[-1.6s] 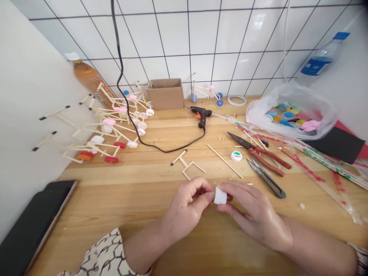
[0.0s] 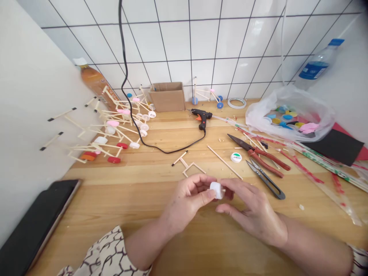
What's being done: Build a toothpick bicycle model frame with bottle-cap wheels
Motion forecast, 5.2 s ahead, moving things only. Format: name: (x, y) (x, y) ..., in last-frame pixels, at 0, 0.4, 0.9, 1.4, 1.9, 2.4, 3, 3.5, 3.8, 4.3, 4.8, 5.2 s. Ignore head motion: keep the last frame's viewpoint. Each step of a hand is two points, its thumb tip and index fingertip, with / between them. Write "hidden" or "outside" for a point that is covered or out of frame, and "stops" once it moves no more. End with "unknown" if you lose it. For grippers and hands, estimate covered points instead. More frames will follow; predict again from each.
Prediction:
white bottle-cap wheel on a stick axle: (216, 190) (217, 193) (219, 183) (206, 186) (204, 188) (205, 187) (205, 187) (205, 188) (205, 187) stops
wooden stick fork with black-tipped handlebar: (187, 166) (187, 166) (187, 166) (184, 167) (185, 172) (192, 169) (202, 172) (202, 174) (202, 174) (202, 173) (202, 173) (200, 171)
left hand: (219, 191)/(219, 184) (222, 192)/(218, 186) (202, 174)/(201, 172) (186, 173)/(184, 174) (184, 173)/(185, 176) (188, 169)/(190, 171) (199, 187)/(197, 188) (198, 190)/(198, 192) (198, 190)/(199, 191) (197, 189)/(199, 190) (194, 188)/(199, 187) (194, 187)/(200, 183)
right hand: (219, 206)/(217, 184) (220, 201)/(215, 187) (218, 190)/(215, 181) (205, 191)/(201, 186) (207, 186)/(204, 180) (205, 173)/(205, 173) (210, 177)/(217, 188) (210, 179)/(216, 190) (210, 179)/(216, 189) (209, 178)/(214, 189) (209, 179)/(210, 183) (208, 181)/(208, 189)

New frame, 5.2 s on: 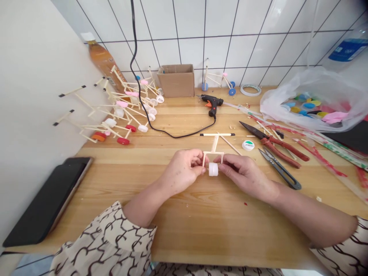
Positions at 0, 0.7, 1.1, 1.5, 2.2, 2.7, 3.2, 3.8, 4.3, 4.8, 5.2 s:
white bottle-cap wheel on a stick axle: (213, 169) (213, 169) (214, 166) (216, 164) (217, 164) (217, 164) (221, 167) (223, 165) stops
wooden stick fork with black-tipped handlebar: (214, 151) (212, 150) (212, 148) (212, 145) (212, 145) (210, 144) (213, 145) (211, 146) (210, 146) (210, 147) (208, 149)
left hand: (203, 171)/(210, 167) (203, 170)/(209, 166) (206, 169)/(209, 165) (210, 164)/(212, 163) (211, 160)/(208, 161) (212, 160)/(207, 161) (217, 166)/(210, 164) (221, 167)/(213, 164) (222, 167)/(214, 165) (223, 169)/(214, 166) (224, 171)/(221, 150)
right hand: (219, 165)/(218, 173) (218, 165)/(211, 171) (214, 170)/(206, 167) (217, 166)/(210, 168) (217, 164)/(209, 166) (218, 164)/(211, 168) (224, 165)/(214, 170) (228, 157)/(219, 166) (228, 157)/(216, 164) (228, 156)/(216, 165) (228, 157)/(218, 168)

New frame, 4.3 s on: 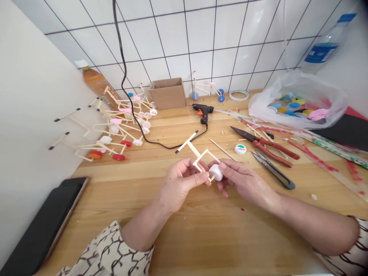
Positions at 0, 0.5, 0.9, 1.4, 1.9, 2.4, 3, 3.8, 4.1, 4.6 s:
white bottle-cap wheel on a stick axle: (216, 172) (217, 173) (217, 174) (216, 176) (217, 177) (219, 176) (218, 176) (218, 178) (217, 179) (219, 182)
wooden stick fork with black-tipped handlebar: (200, 156) (200, 156) (198, 158) (198, 160) (198, 162) (196, 166) (197, 169) (196, 169) (195, 170) (196, 173)
left hand: (212, 175)/(205, 174) (213, 177)/(206, 174) (215, 179)/(211, 158) (214, 185)/(210, 152) (211, 181)/(211, 150) (212, 189)/(211, 158) (210, 194)/(212, 162) (207, 194)/(213, 162) (205, 198)/(211, 163) (207, 201)/(212, 166)
right hand: (217, 164)/(208, 172) (218, 164)/(208, 173) (217, 165)/(210, 176) (216, 167)/(210, 179) (217, 168)/(211, 180) (218, 167)/(214, 182) (219, 170)/(212, 174) (219, 172)/(212, 174) (220, 177)/(212, 170) (221, 192)/(215, 178)

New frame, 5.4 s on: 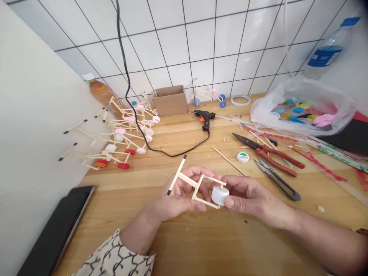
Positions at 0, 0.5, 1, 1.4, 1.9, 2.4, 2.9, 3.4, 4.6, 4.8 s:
wooden stick fork with black-tipped handlebar: (196, 186) (196, 185) (197, 186) (198, 187) (197, 186) (198, 184) (198, 182) (198, 183) (191, 174) (195, 176)
left hand: (209, 215)/(213, 179) (208, 214)/(212, 178) (210, 214)/(213, 178) (209, 214)/(213, 177) (208, 211)/(214, 179) (208, 208)/(214, 176) (207, 200)/(213, 174) (209, 200)/(216, 175) (202, 192)/(203, 161) (207, 197)/(208, 164)
right hand: (224, 201)/(211, 197) (222, 200)/(212, 197) (220, 198)/(218, 194) (221, 197)/(221, 195) (220, 197)/(219, 196) (218, 193)/(220, 195) (217, 192)/(216, 193) (216, 192)/(215, 194) (219, 197)/(221, 192) (217, 194)/(218, 198)

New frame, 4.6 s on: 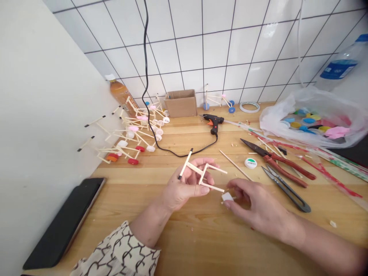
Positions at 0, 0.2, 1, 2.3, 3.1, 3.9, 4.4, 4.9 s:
white bottle-cap wheel on a stick axle: (227, 198) (228, 203) (207, 215) stops
wooden stick fork with black-tipped handlebar: (202, 173) (205, 177) (211, 180) (204, 175) (203, 181) (202, 187) (202, 181) (206, 166)
left hand: (212, 192)/(214, 162) (216, 197)/(218, 166) (212, 175)/(225, 171) (197, 159)/(216, 163) (199, 161)/(213, 166) (200, 161)/(210, 171) (196, 159)/(209, 167) (202, 165)/(206, 169)
right hand: (226, 200)/(228, 196) (226, 196)/(225, 200) (224, 196)/(226, 198) (219, 202)/(217, 197) (216, 185)/(214, 185) (202, 176)/(206, 184) (201, 173)/(203, 180) (200, 161)/(211, 166)

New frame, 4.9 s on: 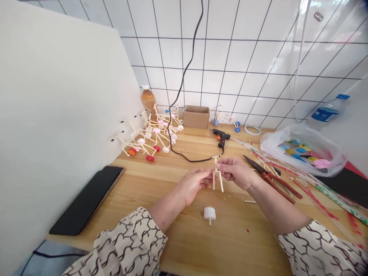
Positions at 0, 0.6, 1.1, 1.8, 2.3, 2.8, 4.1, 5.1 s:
wooden stick fork with black-tipped handlebar: (217, 171) (211, 173) (211, 179) (209, 180) stops
black hot glue gun: (221, 136) (221, 136) (221, 136) (221, 136) (221, 136) (221, 136) (220, 133) (257, 115)
left hand: (213, 169)/(215, 173) (211, 174)/(207, 176) (207, 179)/(206, 181) (201, 183)/(201, 184) (201, 188)/(200, 191) stops
right hand: (214, 165)/(220, 171) (211, 169)/(215, 173) (209, 172)/(219, 177) (220, 180)/(218, 181) (218, 196)/(213, 200) (218, 195)/(213, 198) (219, 137)/(222, 140) (247, 129)/(246, 128)

